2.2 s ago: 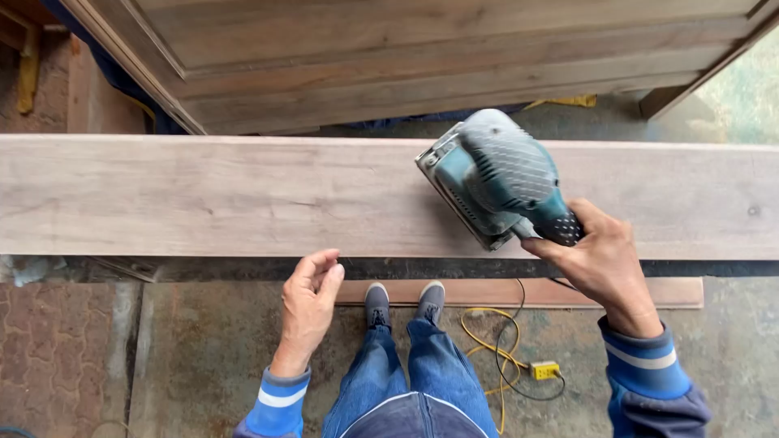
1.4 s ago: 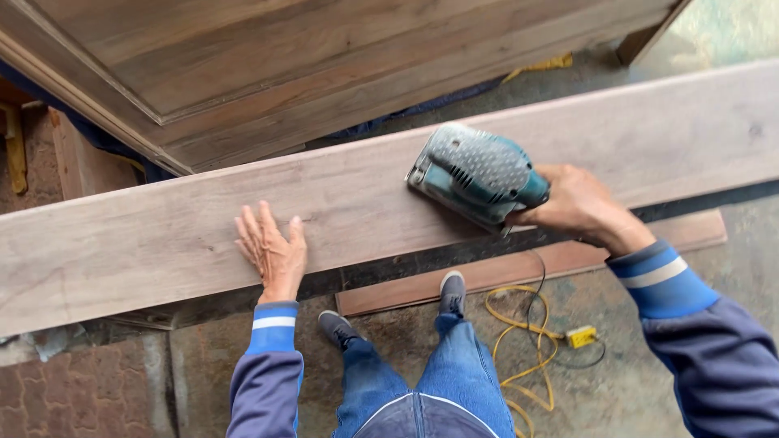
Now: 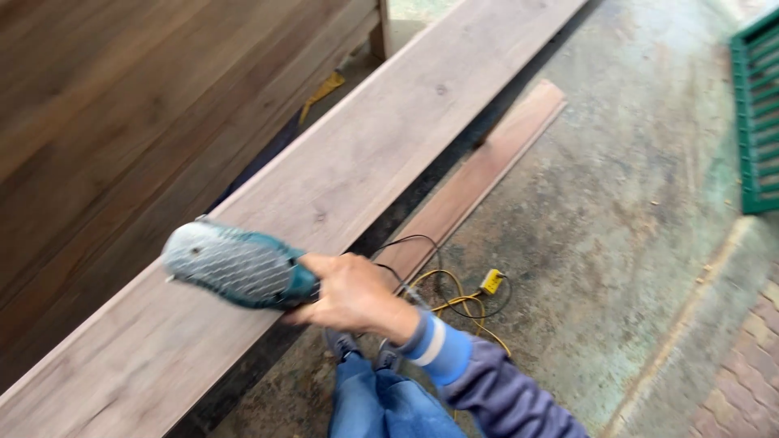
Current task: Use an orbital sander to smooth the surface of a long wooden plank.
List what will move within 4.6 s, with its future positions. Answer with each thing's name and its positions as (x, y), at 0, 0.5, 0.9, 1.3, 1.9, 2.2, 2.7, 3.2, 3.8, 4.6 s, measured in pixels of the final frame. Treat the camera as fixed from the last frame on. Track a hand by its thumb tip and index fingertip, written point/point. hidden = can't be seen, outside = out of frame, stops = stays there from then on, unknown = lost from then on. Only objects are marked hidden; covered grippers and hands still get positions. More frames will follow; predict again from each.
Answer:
teal orbital sander: (239, 265) (274, 237) (337, 202) (371, 158) (357, 168) (302, 192) (204, 247) (28, 367) outside (86, 346)
left hand: (91, 404)/(74, 402) outside outside (195, 280)/(161, 245) (357, 130)/(336, 154) (291, 154)/(275, 185) (171, 219)/(163, 247) outside outside (10, 336)/(22, 343)
right hand: (284, 323)/(290, 270) (317, 274)/(318, 235) (370, 231)/(376, 203) (405, 180)/(413, 162) (417, 172)/(416, 153) (364, 193)/(360, 171) (266, 242)/(260, 216) (104, 346)/(98, 318) outside (158, 329)/(151, 305)

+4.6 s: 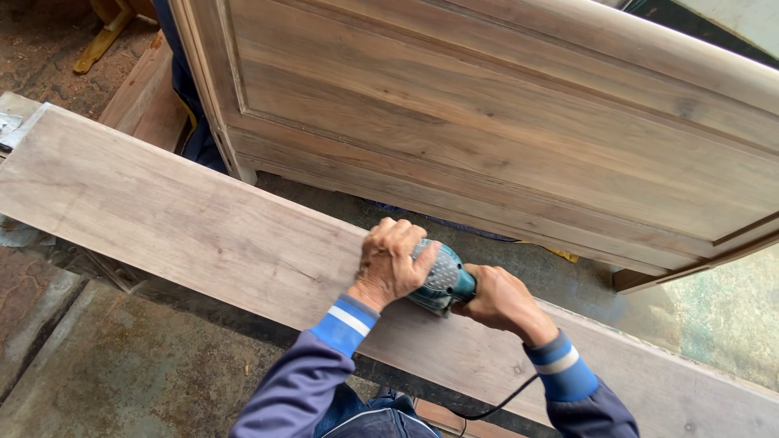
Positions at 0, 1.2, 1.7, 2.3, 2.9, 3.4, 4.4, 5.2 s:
teal orbital sander: (428, 275) (571, 356) (500, 327) (410, 287) (301, 250) (322, 268) (571, 375) (523, 373)
left hand: (436, 244)/(420, 242) (607, 354)/(575, 340) (524, 292)/(496, 307) (411, 244)/(397, 258) (283, 205)/(283, 222) (316, 227)/(309, 233) (598, 357)/(570, 354) (545, 346)/(514, 352)
right hand: (454, 310)/(461, 291) (601, 405)/(607, 386) (531, 369)/(536, 349) (441, 322)/(448, 301) (335, 282)/(346, 265) (354, 302)/(368, 282) (597, 422)/(601, 406) (548, 418)/(554, 395)

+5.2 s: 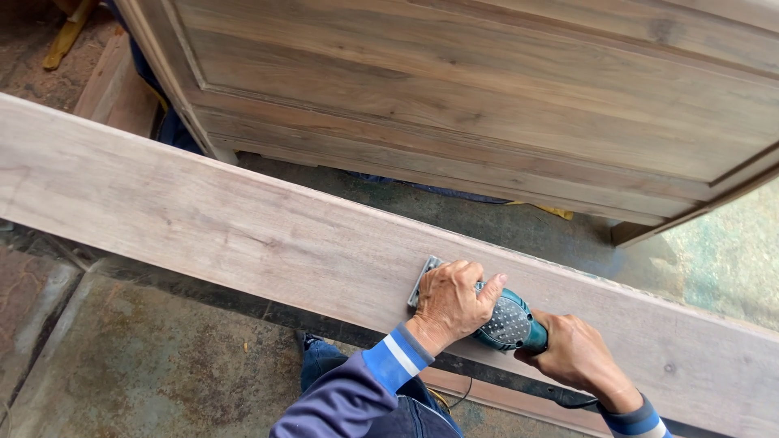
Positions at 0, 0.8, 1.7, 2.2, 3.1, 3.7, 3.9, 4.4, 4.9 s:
teal orbital sander: (489, 313) (319, 256) (323, 271) (461, 324) (454, 334) (335, 277) (290, 262) (201, 229) (108, 182)
left hand: (504, 280)/(476, 291) (308, 210)/(297, 233) (310, 226)/(305, 243) (469, 295)/(448, 307) (459, 310)/(434, 315) (314, 243)/(303, 250) (265, 224)/(260, 235) (166, 183)/(169, 200) (72, 130)/(84, 150)
right hand: (518, 357)/(525, 335) (351, 292)/(366, 276) (359, 304)/(371, 284) (493, 368)/(501, 337) (486, 378)/(494, 354) (373, 319)/(388, 295) (326, 303)/(343, 281) (241, 264)/(258, 247) (147, 212)/(165, 194)

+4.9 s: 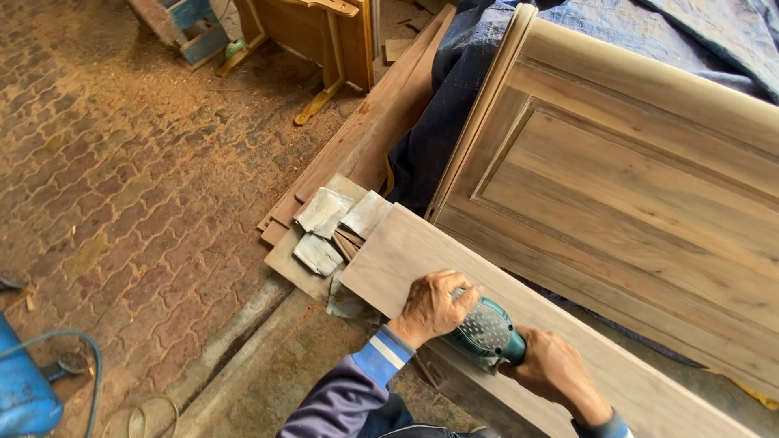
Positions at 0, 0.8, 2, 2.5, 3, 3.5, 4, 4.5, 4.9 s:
teal orbital sander: (475, 330) (410, 270) (602, 432) (538, 408) (445, 342) (342, 289) (376, 314) (507, 420) outside
left hand: (482, 289)/(462, 295) (410, 228)/(398, 242) (625, 407)/(605, 402) (553, 380)/(539, 378) (446, 303)/(439, 312) (333, 247)/(338, 249) (364, 274)/(365, 269) (499, 388)/(491, 371) outside
right hand: (502, 368)/(509, 347) (433, 310)/(447, 296) outside outside/(568, 435) (470, 389)/(480, 371) (367, 334)/(381, 315) (398, 361)/(408, 349) outside outside

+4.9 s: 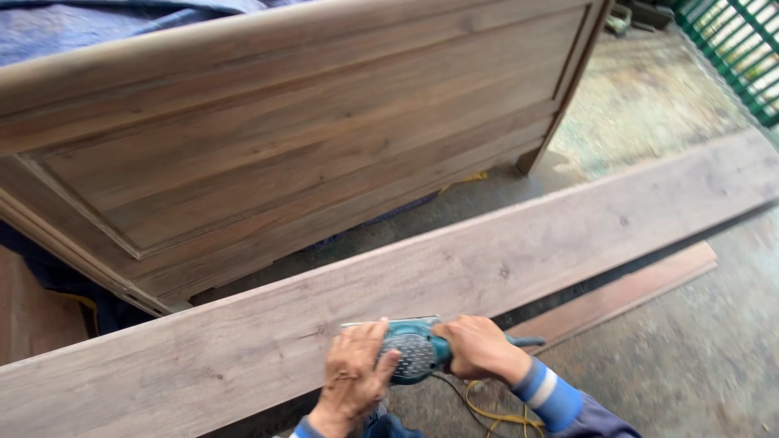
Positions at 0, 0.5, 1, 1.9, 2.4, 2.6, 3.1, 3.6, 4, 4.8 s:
teal orbital sander: (404, 350) (504, 284) (483, 282) (260, 371) outside outside outside (250, 401) (458, 290) (456, 229)
left hand: (396, 351)/(381, 321) (512, 293)/(486, 268) (497, 287)/(480, 275) (206, 352)/(213, 372) outside outside outside (228, 429)/(210, 375) (471, 302)/(438, 268) (443, 206)/(430, 227)
right hand: (452, 359)/(440, 343) (549, 304)/(543, 281) unknown

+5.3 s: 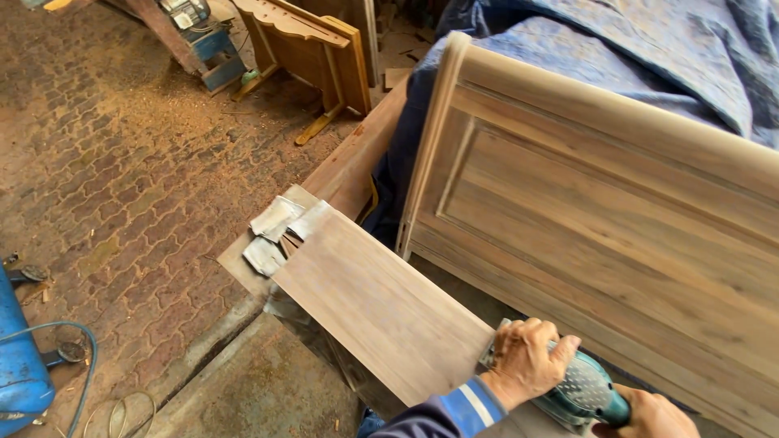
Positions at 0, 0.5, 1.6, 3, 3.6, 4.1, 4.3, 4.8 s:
teal orbital sander: (567, 382) (422, 271) (468, 333) (576, 420) (375, 264) (327, 243) (345, 262) (386, 315)
left hand: (577, 342)/(551, 350) (419, 226)/(405, 246) (470, 289)/(464, 293) (580, 386)/(570, 370) (362, 224)/(368, 224) (311, 203)/(320, 207) (326, 222)/(336, 226) (364, 272)/(375, 270)
right hand: (599, 433)/(600, 394) (439, 308)/(454, 288) (489, 375)/(503, 358) outside (402, 299)/(412, 277) (354, 280)/(367, 260) (369, 300)/(381, 283) (409, 359)/(422, 340)

